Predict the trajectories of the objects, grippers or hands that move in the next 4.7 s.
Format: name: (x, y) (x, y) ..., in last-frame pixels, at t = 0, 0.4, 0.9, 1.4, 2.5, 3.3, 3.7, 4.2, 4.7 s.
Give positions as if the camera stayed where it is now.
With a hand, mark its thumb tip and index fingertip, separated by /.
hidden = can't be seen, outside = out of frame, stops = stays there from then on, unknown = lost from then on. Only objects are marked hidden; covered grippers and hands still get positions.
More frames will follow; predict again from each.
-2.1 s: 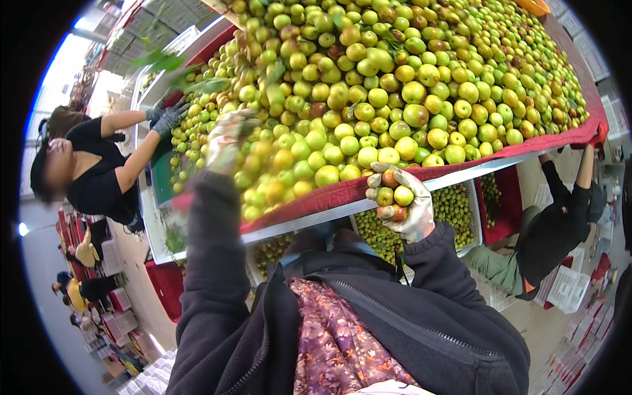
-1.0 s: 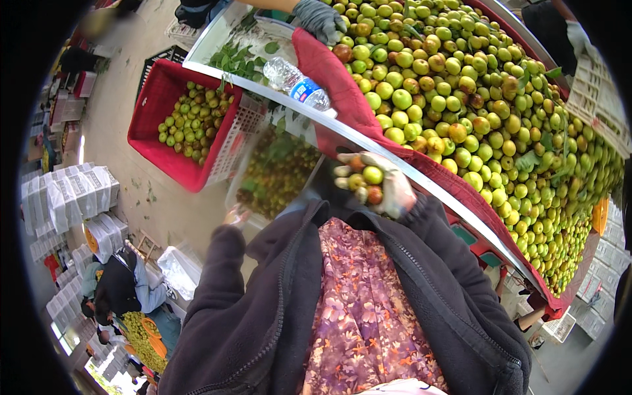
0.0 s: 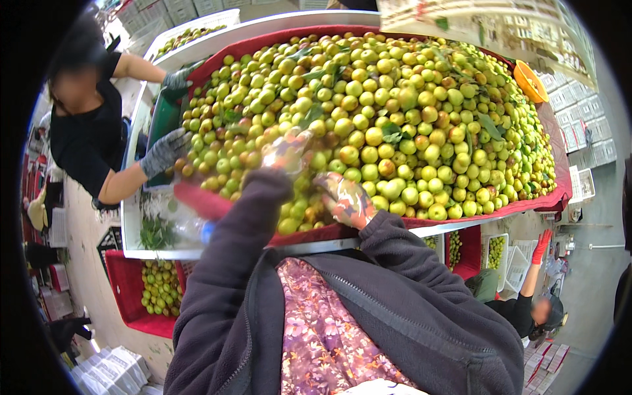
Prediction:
sprig of green leaves: hidden hidden (319, 29) (321, 51) hidden hidden hidden hidden hidden
handful of reddish jujubes: hidden hidden hidden hidden hidden (265, 167) (263, 174) (244, 188) (236, 257)
left hand: (309, 153)/(309, 131) (276, 151)/(282, 151) (231, 144)/(231, 136) (294, 97)/(299, 85) (245, 169)/(246, 160) (251, 148)/(271, 145) (246, 156)/(268, 153) (223, 175)/(243, 166) (208, 245)/(232, 235)
right hand: (326, 198)/(317, 183) (348, 89)/(335, 68) (342, 37)/(340, 35) (345, 53)/(338, 51) (344, 65)/(343, 60) (303, 64)/(309, 61) (285, 75)/(288, 71) (277, 117)/(282, 113) (245, 254)/(238, 241)

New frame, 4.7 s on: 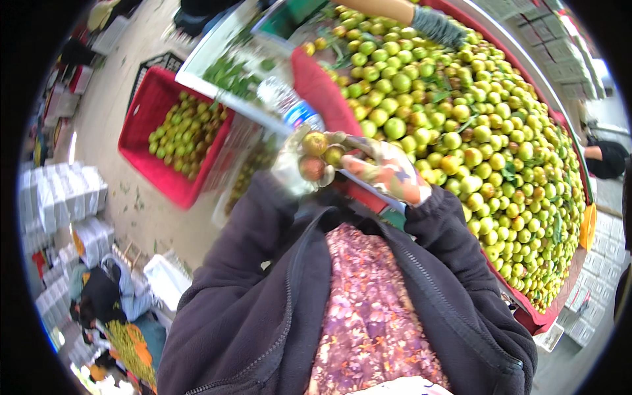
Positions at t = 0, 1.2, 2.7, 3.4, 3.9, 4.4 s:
left hand: (298, 123)/(334, 133) (415, 94)/(424, 79) (390, 26)/(385, 20) (422, 47)/(425, 40) (422, 24)/(424, 21) (416, 28)/(415, 26)
right hand: (349, 162)/(342, 144) (405, 138)/(407, 129) (443, 105)/(434, 94) (447, 103)/(430, 96) (444, 103)/(428, 96) (438, 105)/(422, 97)

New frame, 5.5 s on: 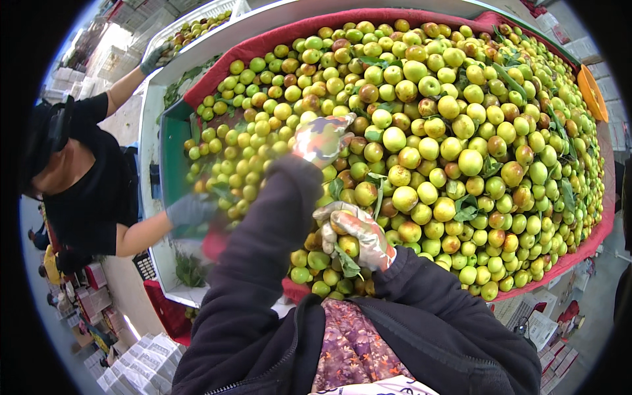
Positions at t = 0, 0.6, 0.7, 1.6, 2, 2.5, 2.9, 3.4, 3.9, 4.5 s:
handful of yellow-red jujubes with a leaf: (346, 242) (344, 240) (344, 241) (352, 213) (388, 242) (394, 268) (395, 275) stops
left hand: (345, 124)/(344, 118) (274, 112)/(267, 110) (273, 108)/(269, 113) (315, 179)/(315, 158) (337, 157)/(340, 146) (364, 130)/(371, 124) (315, 138)/(320, 135) (365, 109)/(357, 84) (351, 117)/(342, 91) (328, 134)/(321, 119)
right hand: (337, 216)/(319, 216) (332, 223)/(321, 218) (335, 217)/(320, 216) (374, 183)/(344, 173) (428, 217)/(380, 207) (425, 247)/(386, 240) (424, 253)/(385, 248) (424, 260)/(386, 254) stops

